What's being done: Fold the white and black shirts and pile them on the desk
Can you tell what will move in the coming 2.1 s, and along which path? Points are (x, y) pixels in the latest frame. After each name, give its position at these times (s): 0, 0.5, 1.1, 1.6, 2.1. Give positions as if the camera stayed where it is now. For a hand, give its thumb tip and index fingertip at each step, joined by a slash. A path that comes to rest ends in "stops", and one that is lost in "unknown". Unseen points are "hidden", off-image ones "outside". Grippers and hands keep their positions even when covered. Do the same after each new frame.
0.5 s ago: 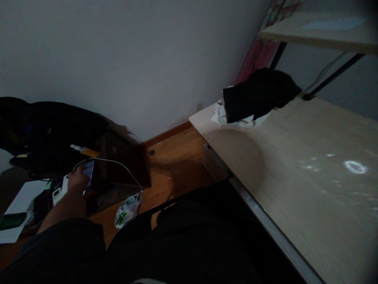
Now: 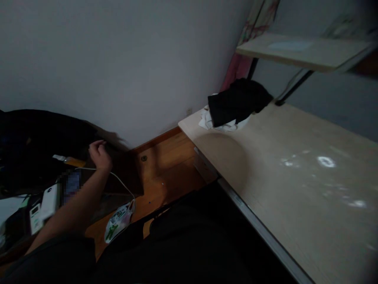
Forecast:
folded gray cloth: hidden hidden hidden outside (367, 190)
left hand: (102, 148)/(104, 143) (252, 145)/(258, 144) (302, 163)/(311, 169) (318, 179)/(320, 184) (315, 165)/(310, 150)

